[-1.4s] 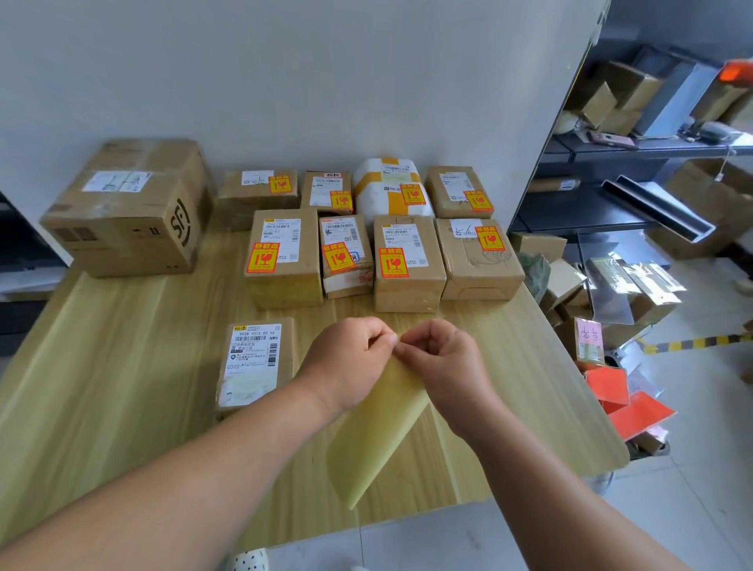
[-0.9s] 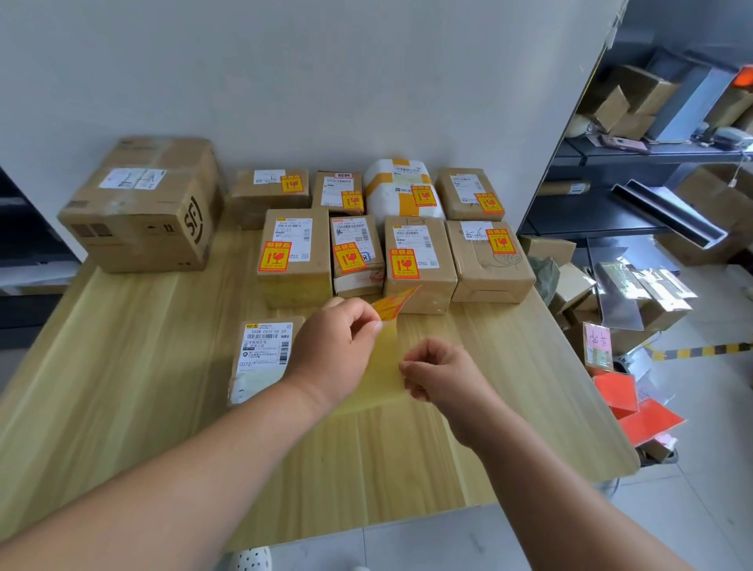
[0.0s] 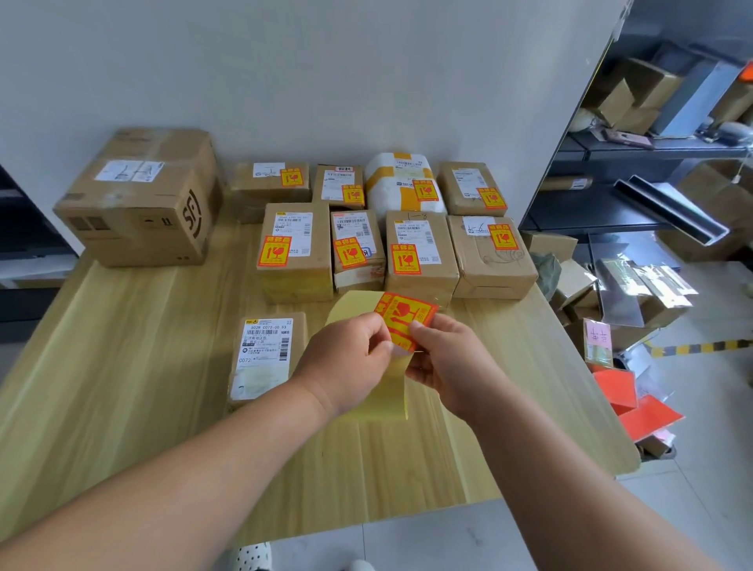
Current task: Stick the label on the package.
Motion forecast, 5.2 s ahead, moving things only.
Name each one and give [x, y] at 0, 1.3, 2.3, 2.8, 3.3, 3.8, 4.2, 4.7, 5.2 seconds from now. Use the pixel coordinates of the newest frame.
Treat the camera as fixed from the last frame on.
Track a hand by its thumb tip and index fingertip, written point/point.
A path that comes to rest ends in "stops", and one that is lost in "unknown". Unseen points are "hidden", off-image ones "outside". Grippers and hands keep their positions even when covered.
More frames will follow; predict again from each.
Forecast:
yellow backing sheet: [379, 383] [397, 363] [397, 385] [365, 386] stops
red and yellow fragile sticker: [400, 339] [405, 335] [357, 319] [336, 335] [296, 354] [255, 376] [243, 383] [250, 386] [250, 385]
red and yellow fragile sticker: [406, 313] [418, 309] [433, 353] [427, 360] [421, 367] [415, 374] stops
left hand: [388, 337]/[386, 350] [387, 326]/[389, 337] [334, 312]/[341, 315] [320, 343]/[325, 342] [267, 381]/[264, 374] [219, 373]/[221, 371] [217, 373]/[222, 371] [236, 380]/[241, 361] [238, 376]/[244, 356]
right hand: [408, 321]/[395, 321] [427, 318]/[420, 320] [449, 347]/[449, 359] [354, 327]/[356, 335] [318, 347]/[320, 347] [275, 358]/[271, 363] [258, 360]/[256, 369] [261, 364]/[261, 369] [257, 365]/[261, 361]

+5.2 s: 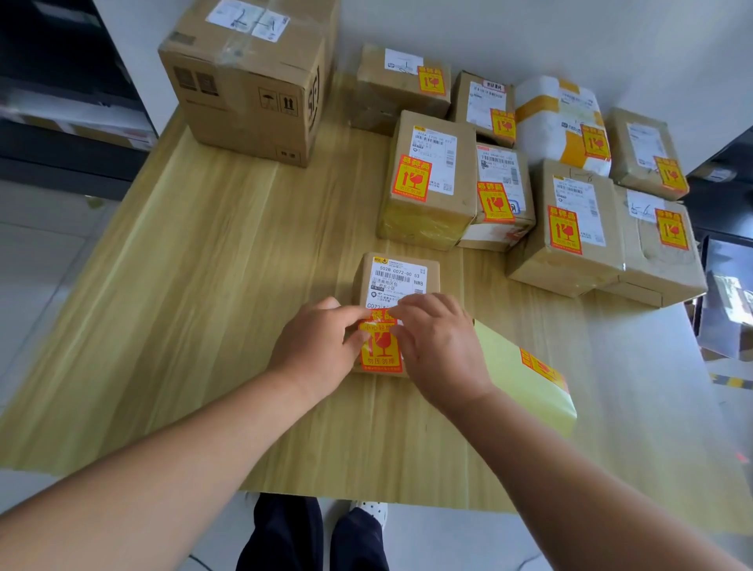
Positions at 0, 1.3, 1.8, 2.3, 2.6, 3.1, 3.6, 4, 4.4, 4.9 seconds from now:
red and yellow fragile sticker: [380, 341] [377, 332] [379, 325] stops
left hand: [367, 326]/[372, 304] [357, 365]/[359, 318] [370, 343]/[360, 306] [363, 341]/[360, 301] [351, 370]/[363, 329] [336, 378]/[361, 343] [369, 340]/[363, 305] [354, 351]/[352, 305] [361, 353]/[348, 307] [355, 347]/[352, 304]
right hand: [397, 323]/[394, 316] [394, 352]/[393, 322] [388, 344]/[387, 313] [396, 356]/[391, 320] [401, 377]/[391, 338] [411, 392]/[397, 350] [386, 355]/[388, 315] [405, 361]/[402, 324] [391, 344]/[405, 330] [396, 344]/[406, 331]

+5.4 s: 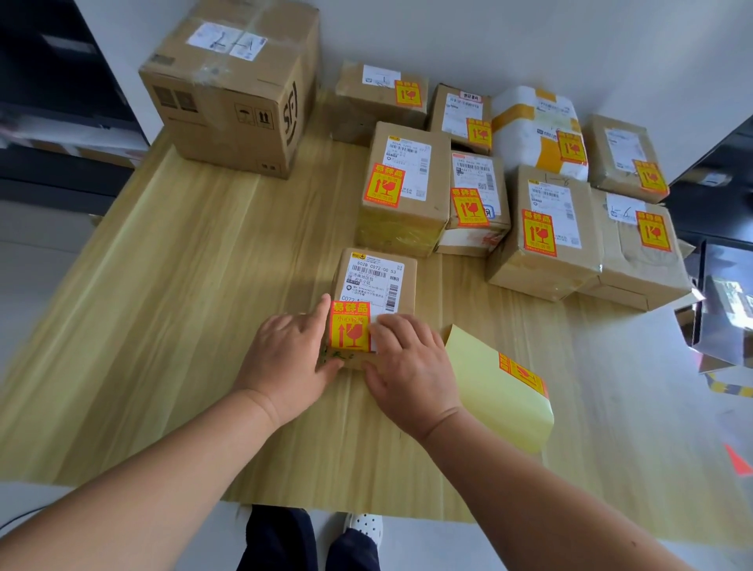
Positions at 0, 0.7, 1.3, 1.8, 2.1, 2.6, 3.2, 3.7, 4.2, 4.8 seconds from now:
small cardboard box with shipping label: [372, 306] [367, 308] [302, 213] [322, 148] [330, 157] stops
large SF cardboard box: [233, 85] [233, 85] [233, 85] [233, 85] [233, 85] [233, 85] [233, 85] [233, 85] [240, 91] [188, 177]
red and yellow fragile sticker: [349, 326] [344, 324] [276, 231] [301, 158] [312, 159] [315, 164] [314, 157] stops
left hand: [339, 364]/[323, 297] [323, 354]/[330, 314] [269, 262]/[271, 232] [293, 183]/[289, 148] [308, 182]/[295, 146] [309, 169]/[308, 137] [298, 144]/[302, 106] [192, 58]/[164, 23] [171, 70]/[154, 77] [86, 185]/[61, 185]
right hand: [369, 360]/[376, 333] [392, 355]/[411, 311] [327, 263]/[351, 219] [328, 183]/[366, 145] [336, 182]/[366, 143] [340, 177]/[353, 148] [315, 146]/[332, 111] [257, 101]/[293, 69] [253, 93]/[270, 97] [219, 206]/[226, 201]

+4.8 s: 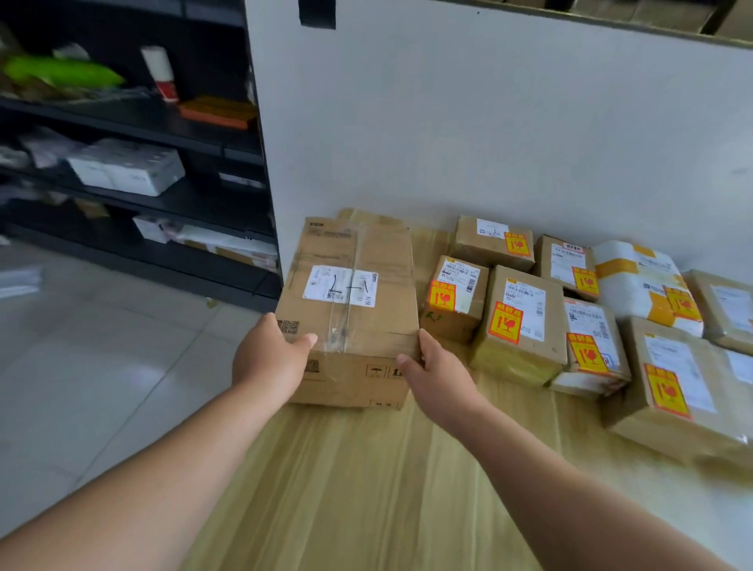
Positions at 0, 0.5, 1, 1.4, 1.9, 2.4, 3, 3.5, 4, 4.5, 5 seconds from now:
yellow backing sheet: [610, 552] [610, 552] [610, 552] [610, 552] [625, 564] [631, 565] outside outside outside outside outside
large SF cardboard box: [347, 308] [359, 419] stops
red and yellow fragile sticker: [676, 561] [676, 561] [676, 561] [676, 561] [685, 566] [664, 518] [670, 490] [696, 509] [686, 510] [676, 511] [666, 513]
left hand: [309, 328]/[289, 325] [311, 484]/[269, 453] [472, 539]/[453, 438] [621, 563]/[579, 484] [628, 563]/[591, 509] [704, 536]/[686, 486] [697, 524]/[680, 496] [718, 525]/[716, 523] [708, 517]/[706, 546] [716, 528]/[719, 555] [668, 491]/[673, 531]
right hand: [400, 353]/[400, 346] [431, 506]/[431, 473] [497, 559]/[519, 491] outside outside [676, 556]/[677, 531] [692, 546]/[705, 482] [694, 535]/[715, 542] [696, 550]/[705, 547] [695, 540]/[740, 560] [700, 548]/[735, 558]

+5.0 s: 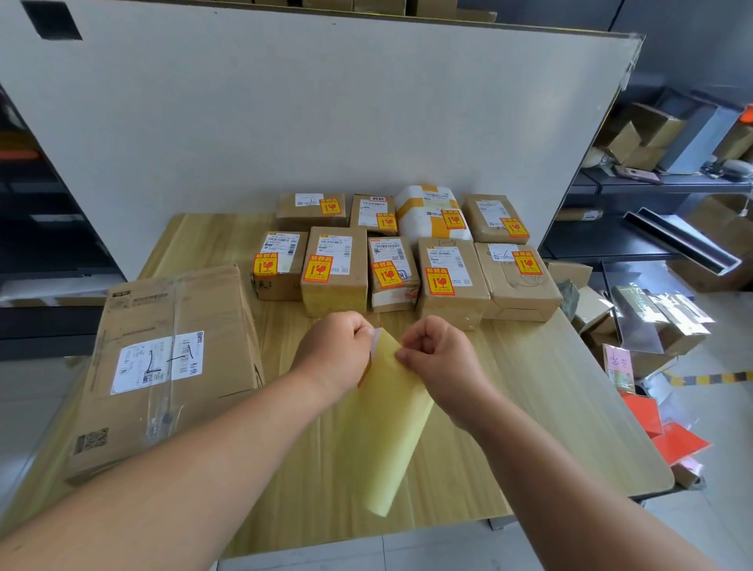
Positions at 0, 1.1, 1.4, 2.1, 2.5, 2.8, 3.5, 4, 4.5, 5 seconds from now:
yellow backing sheet: [386, 424] [422, 407] stops
large SF cardboard box: [168, 367] [168, 367] [168, 367] [168, 367] [168, 367] [168, 367] [167, 368] [148, 371] [179, 369] [153, 369]
red and yellow fragile sticker: [375, 341] [320, 328] [299, 330] [237, 336] [230, 349] [223, 355] [230, 358] [230, 317] [232, 357] [211, 318]
left hand: [365, 325]/[371, 348] [295, 320]/[314, 323] [276, 327]/[293, 327] [162, 310]/[178, 322] [83, 354]/[96, 353] [78, 366]/[85, 356] [116, 394]/[94, 360] [97, 388]/[60, 373] [131, 328]/[95, 290] [97, 361]/[30, 347]
right hand: [397, 354]/[405, 348] [386, 333]/[387, 328] [298, 358]/[312, 346] [253, 335]/[250, 337] [242, 351]/[237, 352] [235, 355]/[229, 361] [242, 360]/[233, 365] [242, 318]/[236, 323] [241, 360]/[233, 366] [221, 316]/[212, 319]

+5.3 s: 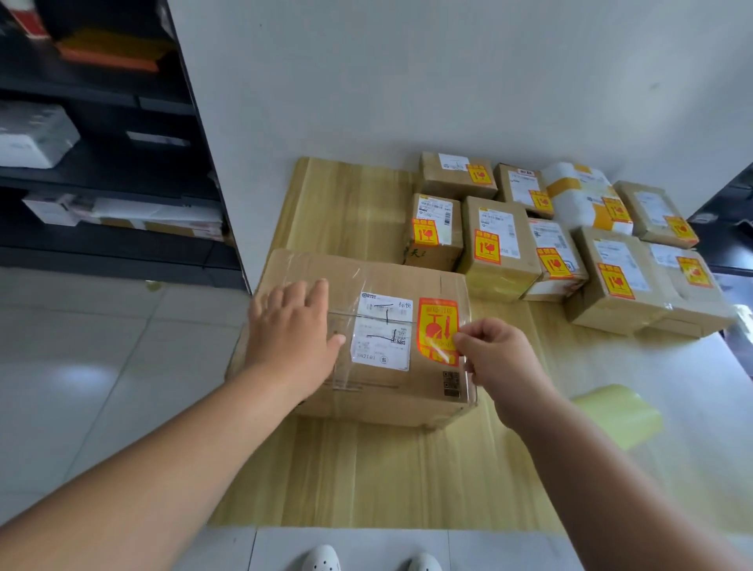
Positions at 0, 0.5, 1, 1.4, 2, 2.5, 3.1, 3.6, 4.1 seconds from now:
red and yellow fragile sticker: [438, 331] [435, 355] [435, 344] [437, 335] [436, 332] [439, 334] [438, 333] [435, 322] [437, 320]
left hand: [347, 325]/[320, 266] [370, 348]/[369, 323] [389, 349]/[393, 332] [398, 348]/[416, 327] [422, 346]/[433, 323] [433, 329]/[428, 319] [414, 317]/[422, 310] [401, 336]/[401, 329] [400, 339]/[401, 326]
right hand: [456, 337]/[455, 340] [454, 356]/[452, 364] [454, 341]/[450, 348] [455, 330]/[451, 340] [456, 325]/[453, 332] [450, 330]/[445, 311] [431, 362]/[436, 337] [442, 319]/[445, 329] [458, 311]/[452, 320]

